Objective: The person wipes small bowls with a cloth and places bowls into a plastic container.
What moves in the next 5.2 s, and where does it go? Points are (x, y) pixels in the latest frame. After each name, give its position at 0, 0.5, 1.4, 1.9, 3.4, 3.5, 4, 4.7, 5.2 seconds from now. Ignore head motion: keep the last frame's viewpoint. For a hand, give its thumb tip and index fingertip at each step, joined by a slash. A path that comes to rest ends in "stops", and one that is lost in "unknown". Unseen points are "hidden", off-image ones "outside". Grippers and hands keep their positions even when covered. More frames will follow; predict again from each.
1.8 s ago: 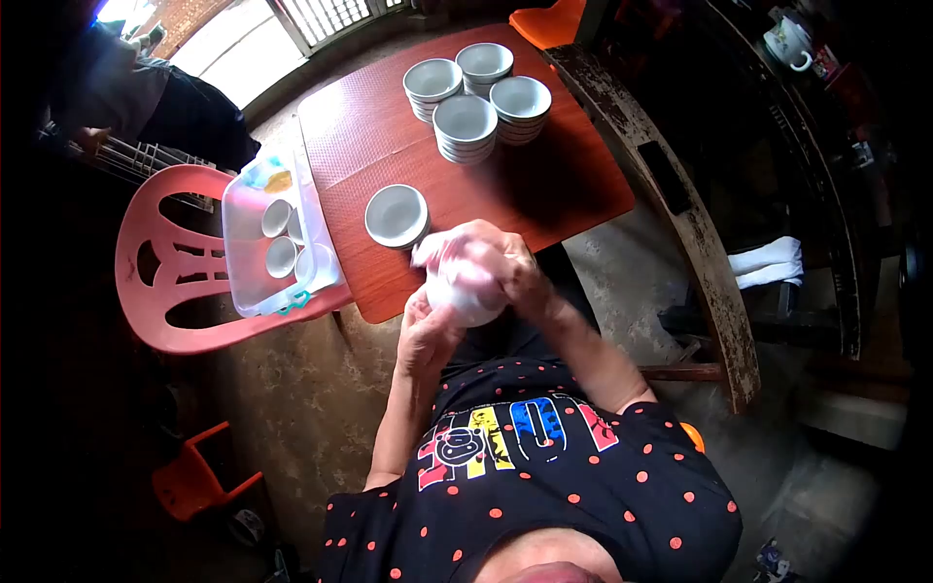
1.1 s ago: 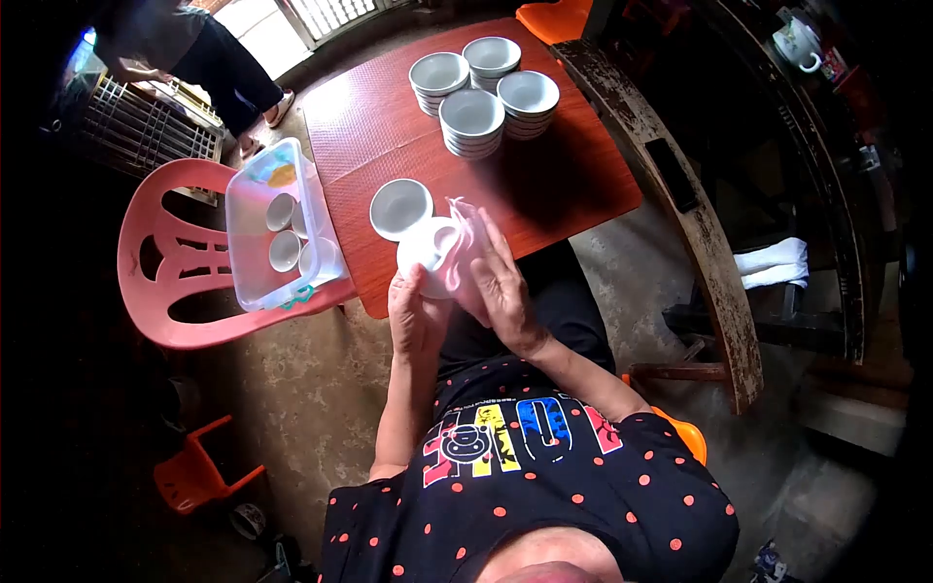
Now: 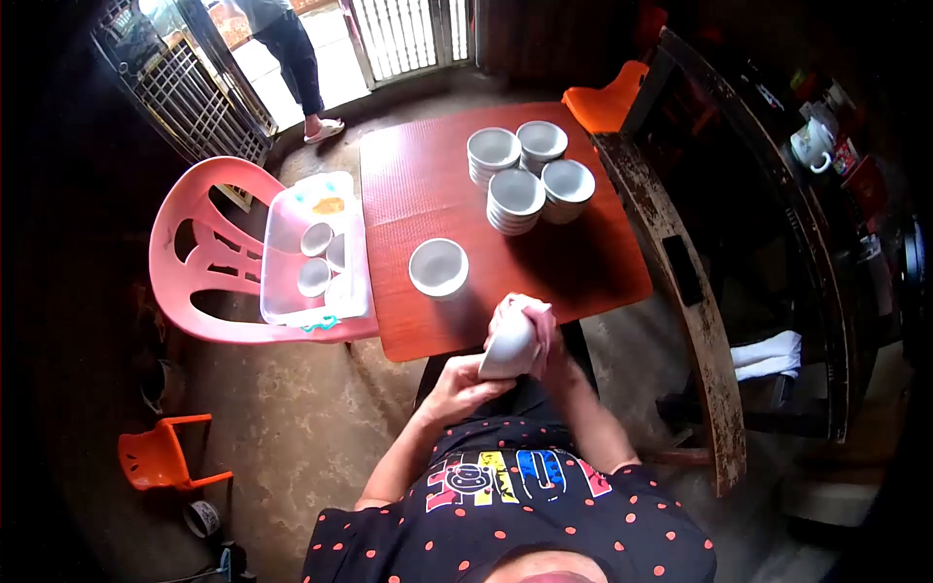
small white bowl: (509, 347) (500, 342) (507, 338) (488, 337) (504, 365) (494, 350) (504, 351) (490, 357) (500, 354)
pink cloth: (535, 324) (534, 327) (532, 319) (510, 340) (497, 347) (503, 330) (526, 325) (486, 340) (501, 332)
left hand: (508, 388)/(514, 370) (503, 377)/(510, 351) (516, 378)/(519, 359) (469, 335)/(493, 314) (495, 382)/(510, 347) (485, 371)/(502, 338) (516, 390)/(518, 373) (466, 347)/(493, 332) (495, 368)/(508, 348)
right hand: (515, 315)/(502, 321) (512, 327)/(511, 305) (532, 307)/(507, 299) (526, 330)/(512, 301) (505, 335)/(491, 335) (512, 344)/(502, 326) (517, 325)/(512, 309) (493, 354)/(493, 332) (518, 306)/(492, 304)

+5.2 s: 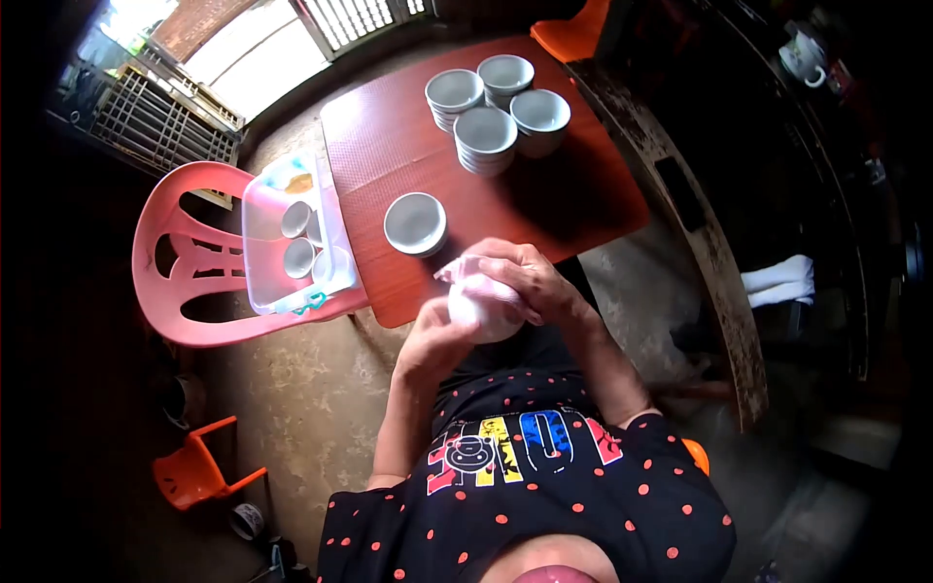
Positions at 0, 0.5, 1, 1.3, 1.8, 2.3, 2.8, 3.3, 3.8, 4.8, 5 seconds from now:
small white bowl: (484, 308) (477, 285) (480, 277) (508, 319) (499, 294) (466, 271) (494, 295) (499, 306) (501, 291) (473, 269) (450, 283)
pink cloth: (481, 283) (507, 267) (510, 277) (504, 295) (512, 254) (497, 279) (499, 263) (486, 279) (508, 259) (473, 285) (461, 305)
left hand: (479, 324)/(493, 299) (458, 302)/(472, 266) (460, 296)/(473, 265) (480, 328)/(497, 290) (473, 302)/(490, 274) (463, 290)/(466, 266) (492, 313)/(491, 283) (505, 338)/(505, 319) (510, 341)/(515, 313) (424, 273)/(466, 248) (413, 272)/(446, 250)
right hand: (494, 252)/(467, 254) (503, 264)/(487, 245) (498, 286)/(512, 247) (494, 278)/(472, 273) (519, 254)/(490, 238) (499, 288)/(493, 259) (495, 269)/(484, 250) (480, 297)/(470, 284) (503, 251)/(475, 259) (468, 290)/(467, 268) (451, 332)/(448, 302)

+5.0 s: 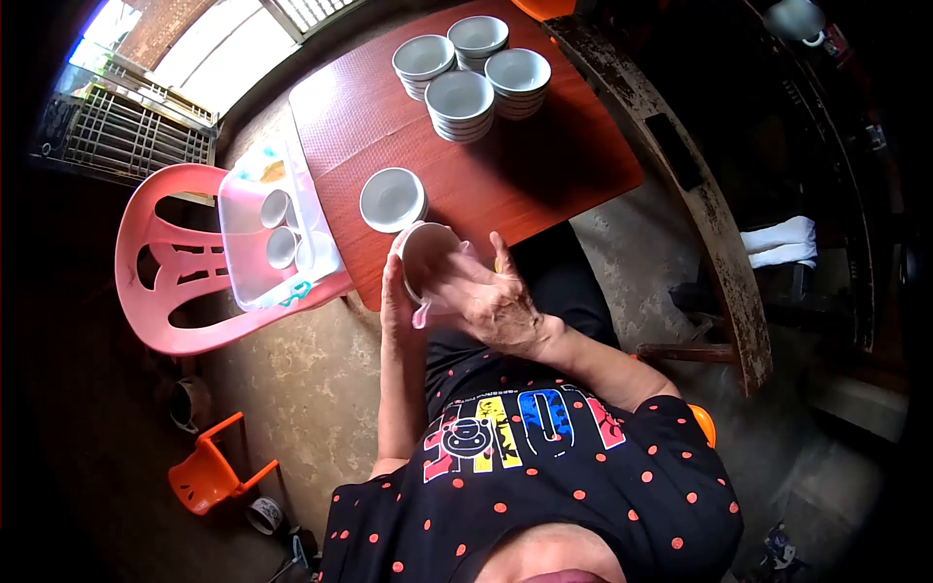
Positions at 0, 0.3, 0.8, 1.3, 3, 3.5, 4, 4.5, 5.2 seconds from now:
small white bowl: (430, 262) (437, 277) (436, 277) (439, 273) (418, 270) (420, 265) (418, 271) (418, 267) (412, 276)
pink cloth: (443, 286) (434, 310) (431, 310) (425, 306) (437, 296) (425, 292) (420, 297) (426, 306) (426, 304)
left hand: (389, 255)/(424, 227) (406, 259)/(435, 237) (409, 259)/(433, 241) (399, 256)/(433, 250) (401, 251)/(419, 239) (392, 239)/(421, 234) (393, 240)/(424, 239) (391, 240)/(419, 232) (391, 244)/(426, 238)
right hand: (435, 315)/(429, 283) (447, 336)/(424, 294) (445, 326)/(428, 289) (434, 341)/(419, 297) (429, 307)/(423, 304) (425, 326)/(414, 301) (425, 324)/(410, 291) (428, 311)/(419, 297) (429, 316)/(420, 301)

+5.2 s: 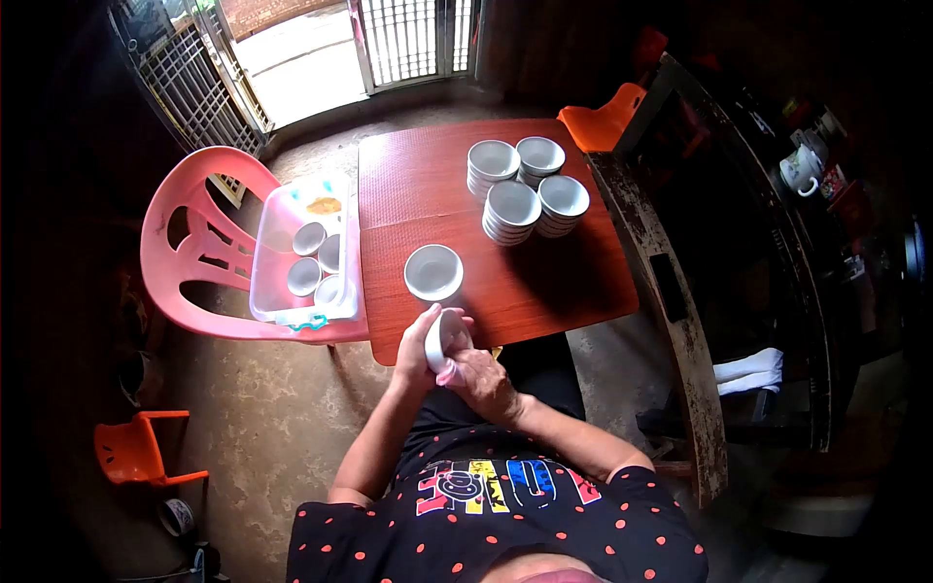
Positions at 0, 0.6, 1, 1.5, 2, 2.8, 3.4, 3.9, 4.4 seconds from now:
small white bowl: (443, 340) (453, 330) (448, 337) (463, 341) (467, 345) (465, 344) (485, 371) (497, 347) (506, 368)
pink cloth: (452, 366) (462, 353) (462, 357) (484, 352) (486, 354) (488, 343) (487, 347) (565, 300) (504, 343)
left hand: (435, 308)/(463, 312) (444, 311)/(460, 298) (432, 323)/(456, 318) (451, 340)/(461, 324) (459, 347)/(465, 328) (448, 339)/(466, 332) (486, 387)/(477, 345) (483, 369)/(488, 346) (506, 391)/(508, 377)
right hand: (450, 376)/(449, 361) (449, 365)/(453, 346) (455, 366)/(458, 346) (484, 352)/(472, 338) (485, 356)/(475, 348) (483, 354)/(474, 348) (485, 352)/(472, 355) (588, 301)/(558, 309) (497, 344)/(486, 339)

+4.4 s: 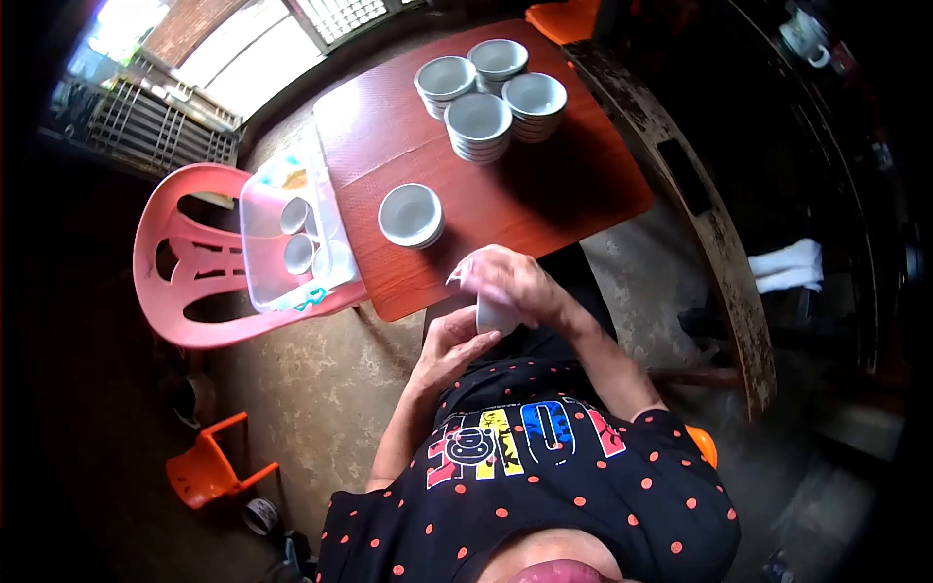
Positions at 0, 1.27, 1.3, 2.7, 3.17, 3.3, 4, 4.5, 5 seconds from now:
small white bowl: (497, 306) (487, 282) (494, 279) (484, 310) (470, 299) (462, 278) (267, 207) (285, 210) (286, 204)
pink cloth: (484, 280) (524, 260) (528, 261) (472, 275) (447, 289) (455, 298) (572, 300) (566, 298) (555, 294)
left hand: (500, 333)/(502, 315) (496, 324)/(504, 305) (502, 325)/(508, 307) (495, 339)/(501, 325) (492, 337)/(500, 308) (484, 338)/(490, 304) (289, 212)/(289, 212) (299, 222)/(302, 218) (291, 216)/(281, 197)
right hand: (474, 284)/(465, 279) (517, 246)/(492, 241) (524, 244)/(499, 236) (499, 256)/(464, 254) (498, 259)/(461, 269) (501, 268)/(472, 279) (556, 288)/(545, 284) (579, 270)/(555, 268) (573, 268)/(546, 266)

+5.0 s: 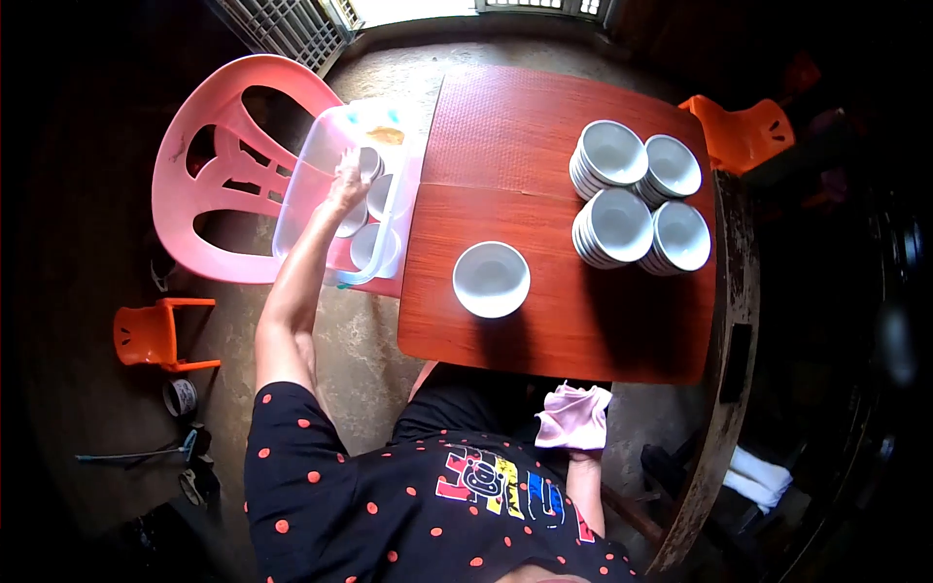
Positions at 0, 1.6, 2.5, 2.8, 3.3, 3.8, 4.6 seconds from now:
small white bowl: (491, 280) (546, 445) (547, 435) (530, 461) (522, 442) (514, 432) (509, 434)
pink cloth: (573, 417) (572, 419) (581, 421) (548, 434) (553, 428) (546, 440) (538, 449)
left hand: (360, 172)/(361, 145) (526, 457)/(536, 449) (528, 452)/(541, 438) (520, 484)/(535, 467) (504, 467)/(523, 446) (487, 438)/(514, 420) (474, 439)/(522, 408)
right hand: (602, 405)/(581, 388) (550, 422)/(560, 409) (568, 428)/(560, 388) (537, 439)/(533, 416) (556, 427)/(535, 400) (547, 439)/(546, 413) (527, 459)/(536, 431)

